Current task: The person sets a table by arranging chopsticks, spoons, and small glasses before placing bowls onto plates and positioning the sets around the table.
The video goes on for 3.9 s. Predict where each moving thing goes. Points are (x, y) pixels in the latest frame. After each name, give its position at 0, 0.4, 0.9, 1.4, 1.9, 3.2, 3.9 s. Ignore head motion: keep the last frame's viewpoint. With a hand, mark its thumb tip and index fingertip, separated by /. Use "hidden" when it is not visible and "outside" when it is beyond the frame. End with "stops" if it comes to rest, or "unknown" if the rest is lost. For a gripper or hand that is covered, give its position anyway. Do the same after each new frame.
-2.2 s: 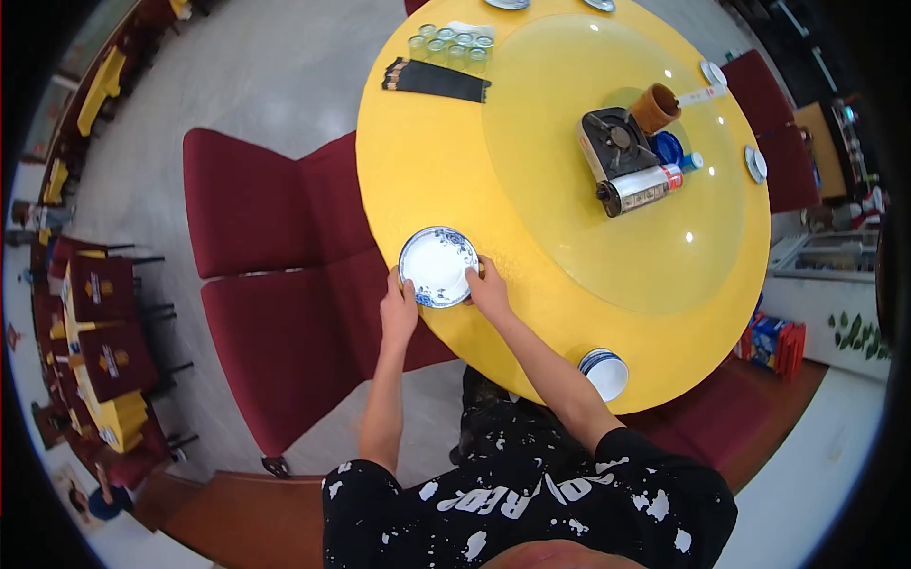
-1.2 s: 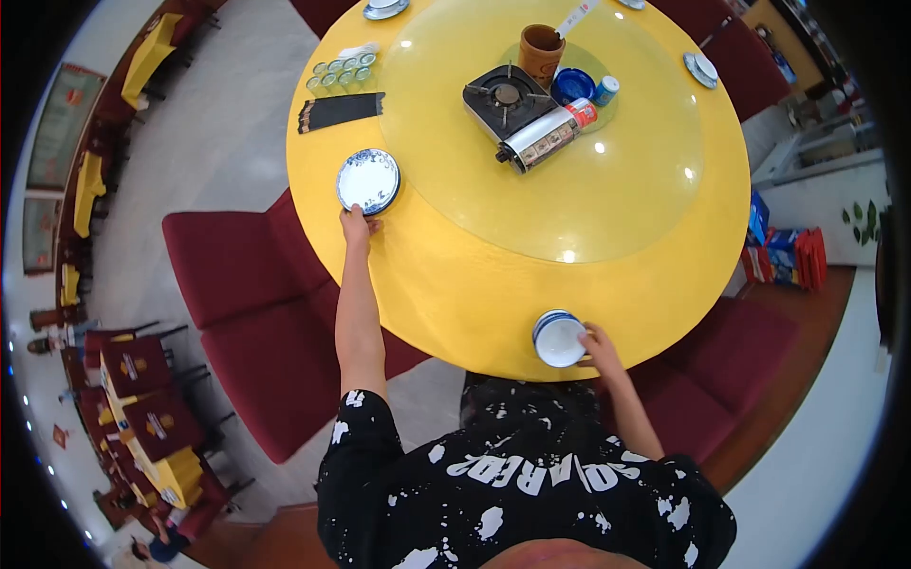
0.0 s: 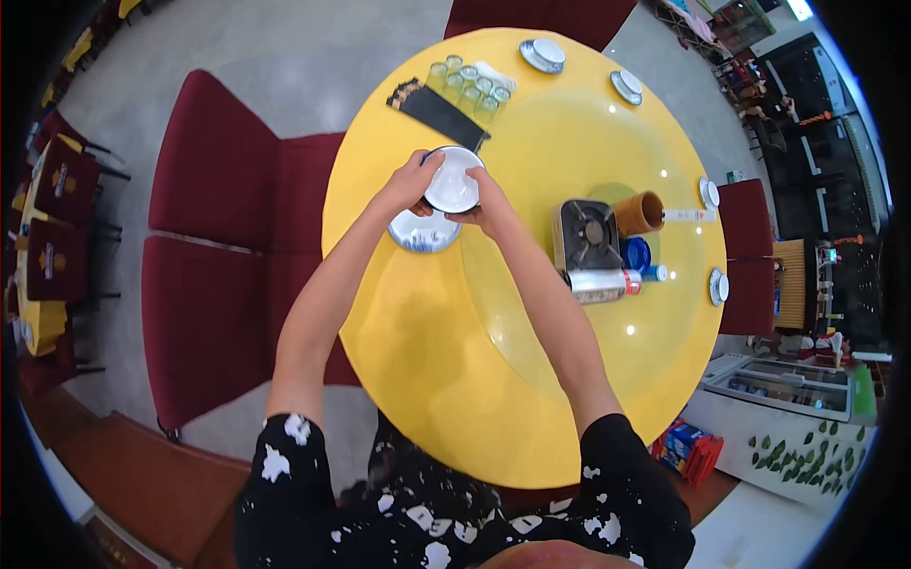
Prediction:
stack of white bowls with blue rims: (453, 179) (446, 145) (440, 136) stops
left hand: (441, 155)/(435, 163) (430, 126)/(429, 139) (373, 261)/(367, 248) (485, 491)/(488, 484) outside (623, 544)/(622, 540) (624, 522)/(616, 524)
right hand: (470, 173)/(460, 178) (454, 131)/(454, 141) (547, 355)/(548, 350) outside/(504, 567) outside (626, 507)/(619, 507) (692, 437)/(689, 438)

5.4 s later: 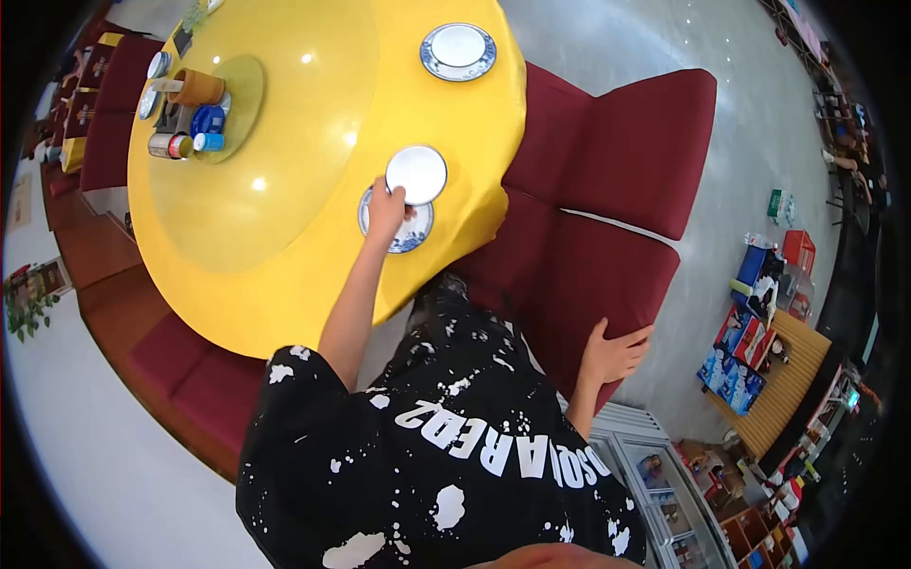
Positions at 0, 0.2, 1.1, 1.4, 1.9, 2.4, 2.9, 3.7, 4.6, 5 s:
small white bowl: (416, 175) (428, 127) (444, 40) (444, 40) (441, 46) (396, 108) (438, 38) stops
blue-and-white floral plate: (396, 218) (396, 218) (396, 218) (409, 210) (449, 178) (447, 181) (447, 181) (449, 185) (436, 137) (436, 137)
small white bowl: (458, 46) (458, 46) (458, 46) (458, 46) (450, 56) (403, 115) (444, 46) stops
blue-and-white floral plate: (458, 54) (458, 54) (458, 54) (458, 54) (446, 73) (415, 123) (411, 118) (447, 181) (435, 135) (435, 135)
left hand: (398, 186)/(397, 181) (409, 140)/(407, 135) (374, 139)/(371, 138) (380, 122)/(378, 120) (417, 88)/(414, 88) (391, 141)/(386, 142) (385, 140)/(383, 138) (411, 191)/(402, 174) (468, 317)/(462, 301) (601, 332)/(594, 322)
right hand: (609, 322)/(655, 327) (614, 323)/(657, 325) (429, 207)/(442, 192) (432, 195)/(443, 187) (478, 179)/(492, 175) (418, 105)/(427, 101) (453, 46)/(469, 52) (477, 168)/(485, 159) (598, 389)/(595, 377) (656, 359)/(653, 354)

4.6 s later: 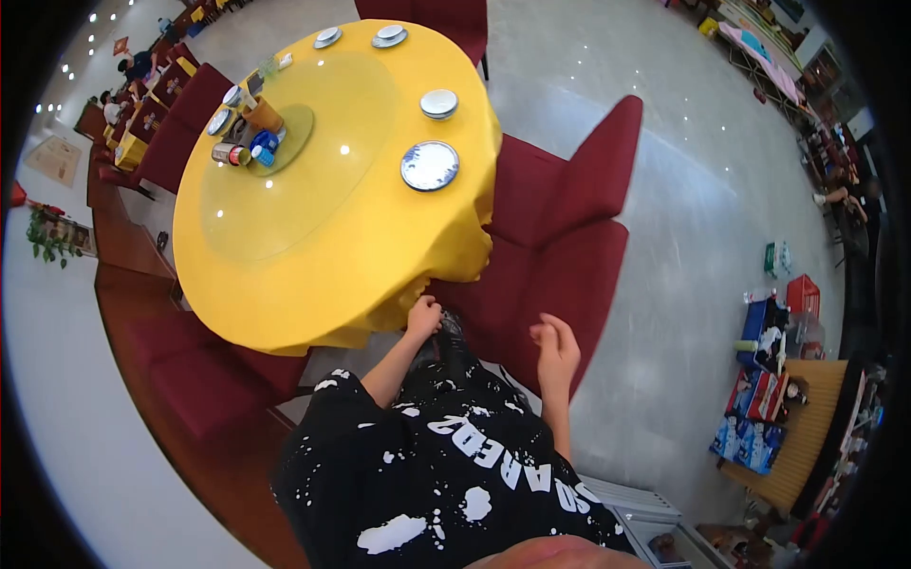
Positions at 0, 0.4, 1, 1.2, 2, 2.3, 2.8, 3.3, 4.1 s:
small white bowl: (389, 33) (389, 33) (389, 33) (389, 33) (389, 33) (389, 33) (389, 33) (387, 29) (323, 31)
left hand: (438, 300)/(435, 292) (562, 310)/(558, 307) (688, 162)/(681, 155) (686, 174)/(681, 173) (639, 127)/(638, 135) (597, 72)/(591, 83) (528, 45)/(519, 48) (389, 26)/(388, 35) (325, 33)/(322, 40)
right hand: (550, 327)/(546, 317) (638, 360)/(634, 357) (708, 356)/(704, 361) (721, 307)/(717, 313) (643, 79)/(643, 86) (588, 61)/(592, 69) (465, 23)/(465, 27) (388, 21)/(388, 24) (327, 23)/(322, 25)

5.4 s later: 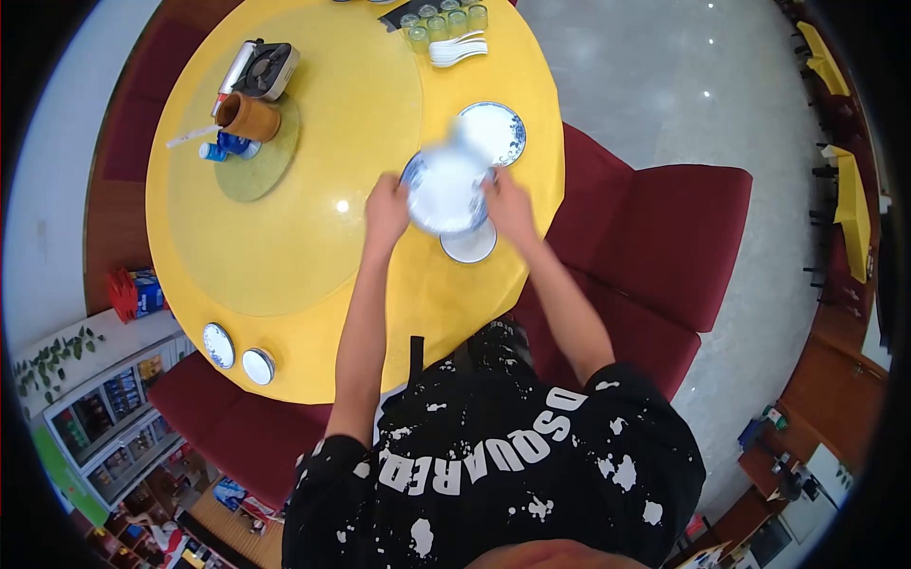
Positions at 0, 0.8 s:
blue-and-white floral plate: (447, 189) (489, 135)
left hand: (402, 188)/(399, 187) (427, 217)/(427, 216)
right hand: (484, 188)/(491, 177) (483, 218)/(491, 209)

